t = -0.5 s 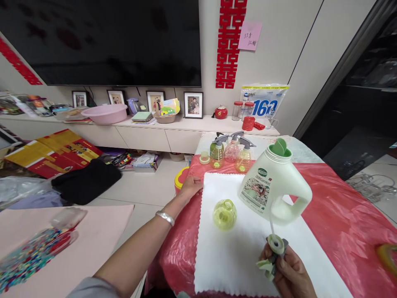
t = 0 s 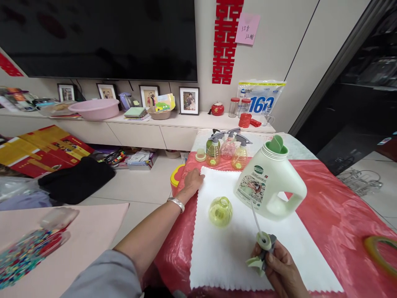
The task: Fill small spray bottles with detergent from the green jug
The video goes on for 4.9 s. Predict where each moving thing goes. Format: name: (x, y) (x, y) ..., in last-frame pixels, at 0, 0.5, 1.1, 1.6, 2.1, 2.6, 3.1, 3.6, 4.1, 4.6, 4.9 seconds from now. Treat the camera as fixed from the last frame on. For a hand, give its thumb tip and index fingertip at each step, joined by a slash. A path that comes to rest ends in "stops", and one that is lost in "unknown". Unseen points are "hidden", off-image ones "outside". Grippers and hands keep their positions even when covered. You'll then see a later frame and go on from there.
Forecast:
grey and green spray head with tube: (263, 249) (264, 246) (297, 239) (301, 222) (237, 192) (231, 191) (231, 187) (229, 190) (228, 193) (225, 193) (224, 193)
left hand: (202, 177)/(201, 177) (200, 180)/(204, 172) (229, 225)/(209, 191) (234, 225)/(215, 196) (235, 227)/(216, 196) (235, 228)/(217, 195) (235, 227)/(217, 195) (236, 227)/(218, 195) (235, 228)/(218, 195) (232, 229)/(217, 196) (227, 213)/(223, 195)
right hand: (269, 253)/(259, 244) (269, 244)/(259, 238) (308, 238)/(298, 230) (291, 219)/(292, 213) (233, 194)/(235, 195) (227, 193)/(233, 197) (228, 188)/(235, 194) (226, 192)/(234, 199) (225, 195)/(232, 202) stops

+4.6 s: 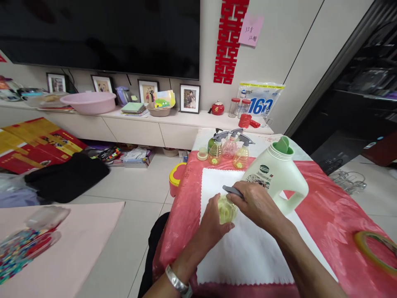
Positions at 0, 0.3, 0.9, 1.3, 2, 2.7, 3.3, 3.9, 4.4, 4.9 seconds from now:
round yellow translucent bottle: (226, 210) (225, 208) (224, 206) (225, 206) (231, 213) (232, 214) (231, 217) stops
grey and green spray head with tube: (233, 191) (231, 192) (228, 190) (226, 191) (230, 193) (228, 199) stops
left hand: (237, 226)/(220, 194) (234, 210)/(229, 194) (231, 202)/(228, 194) (230, 200)/(228, 194) (228, 202)/(228, 195) (227, 206)/(231, 193) (228, 207)/(227, 198) stops
right hand: (232, 193)/(239, 201) (233, 193)/(238, 201) (232, 191)/(233, 198) (232, 194)/(230, 198) (234, 196)/(229, 199) (234, 203)/(225, 194) (232, 205)/(224, 196) (230, 205)/(224, 196) (228, 205)/(225, 199) (231, 204)/(224, 198)

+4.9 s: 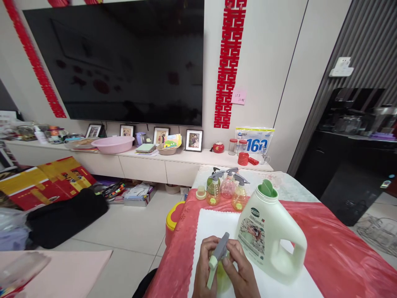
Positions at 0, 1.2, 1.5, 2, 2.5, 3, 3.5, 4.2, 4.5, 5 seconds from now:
round yellow translucent bottle: (222, 276) (221, 278) (220, 278) (220, 278) (220, 277) (220, 271) (219, 268) (228, 268) (224, 267) (222, 263)
grey and green spray head with tube: (219, 250) (219, 249) (219, 250) (219, 249) (219, 252) (220, 251) (232, 248) (251, 244) (243, 243) (240, 243)
left hand: (219, 258)/(220, 246) (218, 257)/(217, 244) (218, 258)/(218, 244) (219, 258)/(217, 244) (219, 260)/(216, 244) (218, 258)/(216, 241) (208, 252)/(211, 244) (214, 266)/(221, 249) outside/(222, 245) (231, 291)/(220, 245)
right hand: (224, 256)/(218, 247) (219, 257)/(216, 248) (219, 257)/(217, 249) (218, 255)/(216, 250) (223, 258)/(220, 251) (224, 258)/(224, 251) (227, 253)/(228, 248) (240, 250)/(242, 244) (233, 252)/(236, 243) (214, 274)/(228, 234)

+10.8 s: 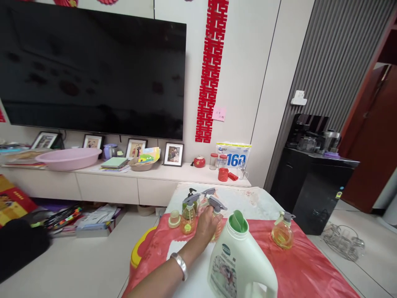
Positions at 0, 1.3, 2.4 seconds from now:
yellow spray bottle with grey trigger: (215, 222) outside outside
left hand: (220, 216)/(218, 215) outside outside

